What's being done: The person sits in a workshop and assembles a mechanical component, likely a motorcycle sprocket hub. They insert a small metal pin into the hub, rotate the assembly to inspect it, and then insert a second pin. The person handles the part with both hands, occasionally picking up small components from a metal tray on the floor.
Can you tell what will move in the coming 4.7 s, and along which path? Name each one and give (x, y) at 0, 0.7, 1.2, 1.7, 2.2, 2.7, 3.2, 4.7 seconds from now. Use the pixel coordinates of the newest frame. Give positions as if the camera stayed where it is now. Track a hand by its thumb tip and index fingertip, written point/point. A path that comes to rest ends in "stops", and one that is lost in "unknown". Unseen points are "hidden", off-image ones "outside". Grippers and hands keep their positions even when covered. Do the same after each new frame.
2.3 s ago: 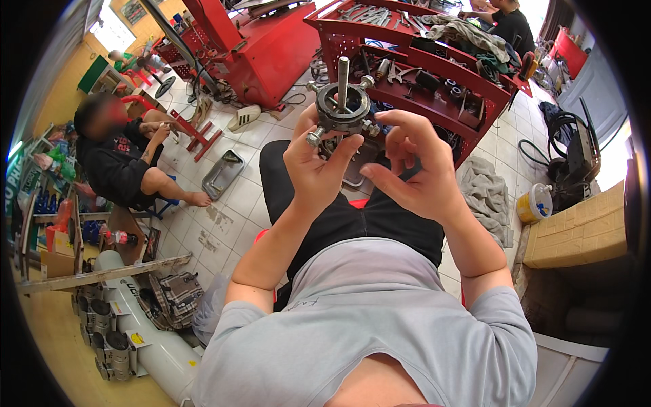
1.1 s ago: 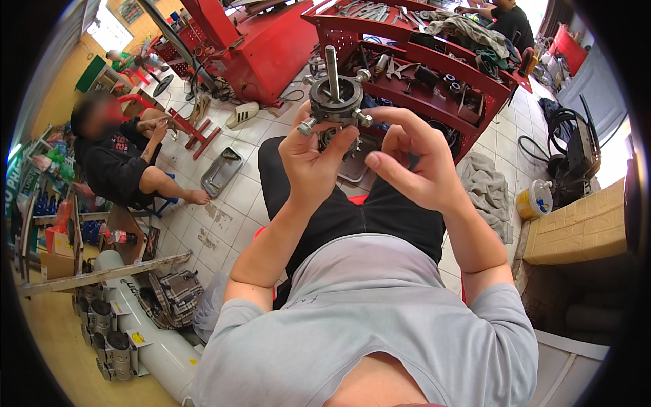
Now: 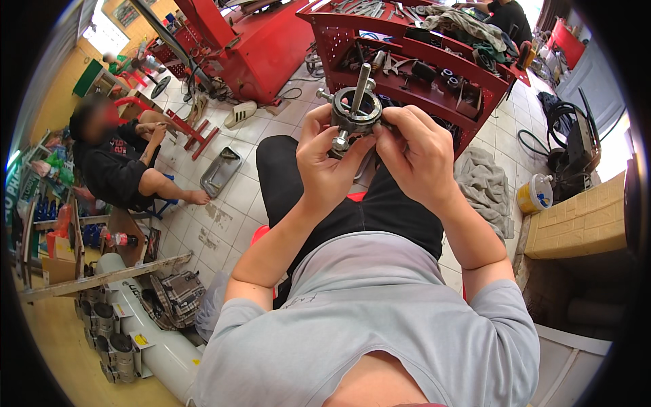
metal puller assembly with sprocket and bolts: (353, 124) (345, 126) (354, 136) (364, 142) (364, 144) (357, 134) (384, 163) (398, 110)
left hand: (372, 140)/(364, 123) (344, 128)/(348, 113) (333, 111)/(356, 106) (346, 113)/(369, 117) (341, 113)/(377, 117) (354, 128)/(349, 124) (382, 196)/(366, 164) (383, 154)/(370, 110)
right hand: (380, 131)/(383, 120) (387, 124)/(405, 89) (391, 110)/(397, 93) (394, 97)/(408, 115) (398, 98)/(409, 111) (394, 112)/(399, 99) (388, 230)/(422, 73) (432, 94)/(430, 52)

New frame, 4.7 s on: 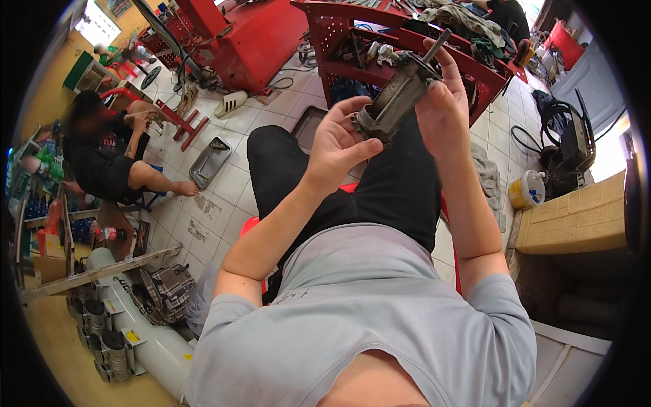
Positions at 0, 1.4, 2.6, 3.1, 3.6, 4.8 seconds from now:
metal puller assembly with sprocket and bolts: (395, 100) (352, 128) (359, 143) (351, 139) (354, 143) (347, 139)
left hand: (378, 144)/(364, 99) (258, 207)/(278, 71) (367, 185)/(304, 103) (354, 184)/(290, 121) (359, 185)/(312, 123) (406, 220)/(377, 104)
right hand: (431, 84)/(428, 43) (481, 210)/(457, 52) (421, 227)/(439, 64) (391, 194)/(408, 60) (387, 179)/(392, 87) (357, 155)/(411, 86)

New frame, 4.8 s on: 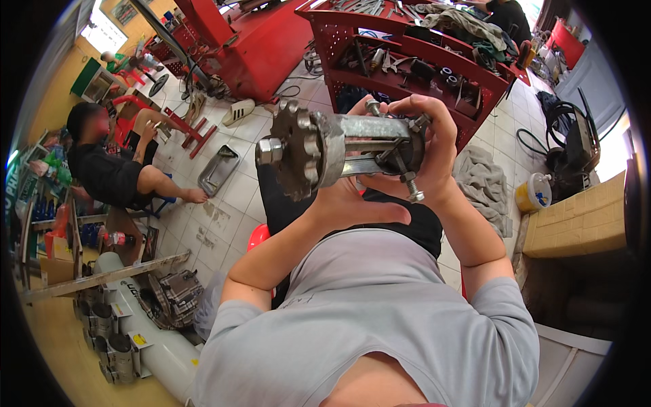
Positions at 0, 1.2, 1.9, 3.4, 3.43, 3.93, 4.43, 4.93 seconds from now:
metal puller assembly with sprocket and bolts: (351, 149) (327, 121) (332, 104) (357, 95) (361, 97) (361, 97) (352, 99) (348, 100)
left hand: (409, 226)/(380, 114) (385, 193)/(322, 80) (368, 173)/(329, 97) (366, 172)/(320, 77) (366, 173)/(320, 78) (369, 174)/(325, 79) (371, 175)/(329, 78) (370, 172)/(328, 83)
right hand: (361, 164)/(412, 95) (342, 179)/(390, 95) (391, 105)/(377, 103) (386, 109)/(379, 111) (386, 109)/(380, 110) (388, 109)/(377, 106) (399, 99)/(380, 100) (386, 107)/(379, 101)

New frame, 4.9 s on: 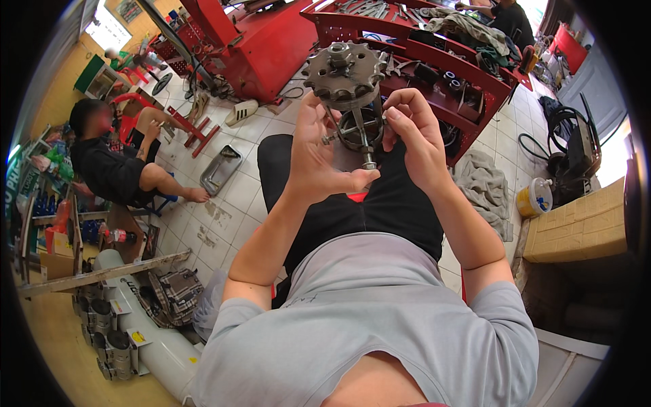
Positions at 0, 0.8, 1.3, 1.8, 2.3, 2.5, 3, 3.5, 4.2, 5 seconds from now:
metal puller assembly with sprocket and bolts: (353, 102) (367, 98) (376, 102) (379, 111) (380, 107) (378, 107) (376, 108) (378, 117) (385, 112) (366, 103)
left hand: (373, 174)/(334, 85) (379, 167)/(363, 98) (382, 172)/(360, 98) (382, 180)/(362, 99) (385, 179)/(362, 101) (383, 179)/(361, 101) (382, 178)/(366, 100) (380, 184)/(353, 96) (382, 181)/(351, 95) (365, 166)/(321, 87)
right hand: (391, 110)/(384, 104) (392, 117)/(374, 115) (395, 114)/(380, 115) (396, 117)/(381, 118) (394, 117)/(380, 121) (396, 116)/(381, 119) (397, 119)/(380, 118) (392, 121)/(374, 108) (496, 134)/(454, 53) (507, 100)/(465, 45)

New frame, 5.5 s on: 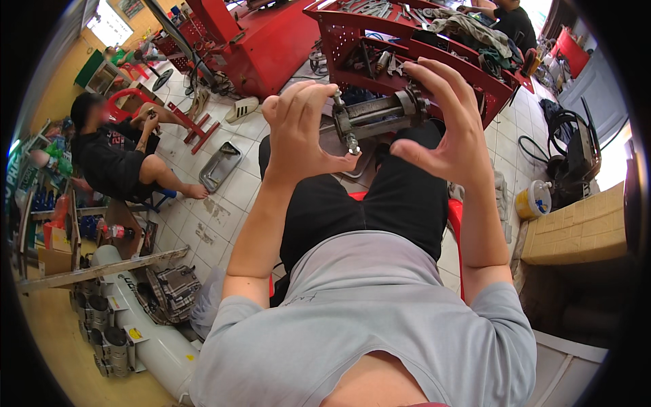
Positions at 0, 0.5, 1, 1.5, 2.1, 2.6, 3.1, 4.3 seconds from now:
metal puller assembly with sprocket and bolts: (378, 114) (379, 115) (373, 109) (328, 131) (328, 126) (337, 128) (336, 130) (333, 109)
left hand: (355, 143)/(335, 89) (357, 137)/(329, 90) (375, 149)/(375, 102) (326, 102)/(343, 100) (353, 124)/(337, 110) (355, 127)/(344, 113) (361, 134)/(349, 119) (340, 96)/(340, 101)
right hand: (395, 143)/(415, 65) (391, 143)/(392, 80) (376, 136)/(405, 104) (345, 168)/(350, 118) (378, 124)/(368, 171) (373, 125)/(377, 157) (376, 130)/(381, 156) (350, 127)/(349, 125)

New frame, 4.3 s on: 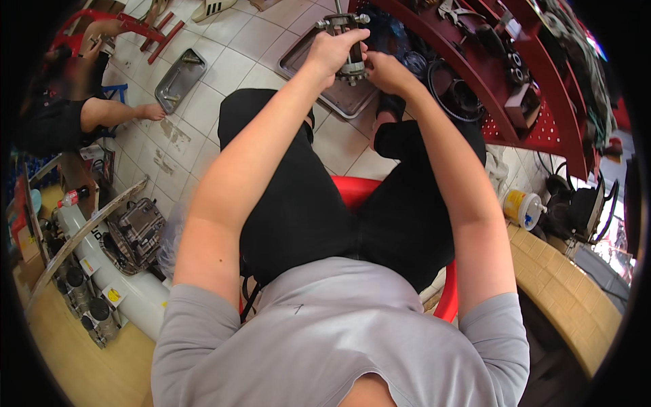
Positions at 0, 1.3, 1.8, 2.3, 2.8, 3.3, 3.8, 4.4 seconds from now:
metal puller assembly with sprocket and bolts: (348, 49) (380, 57) (379, 50) (362, 55) (371, 193) (400, 308) (385, 303) (387, 298)
small metal nut: hidden hidden hidden hidden hidden outside (417, 403) (418, 406)
left hand: (366, 33)/(364, 38) (395, 55)/(387, 53) (395, 47)/(390, 48) (374, 62)/(373, 57) (394, 206)/(395, 188) (412, 315)/(429, 309) (405, 308)/(413, 303) (404, 304)/(407, 298)
right hand: (363, 70)/(362, 65) (341, 110)/(340, 110) (346, 88)/(349, 88) (415, 35)/(414, 23) (420, 266)/(427, 250) (425, 405)/outside (407, 393)/outside (415, 394)/outside

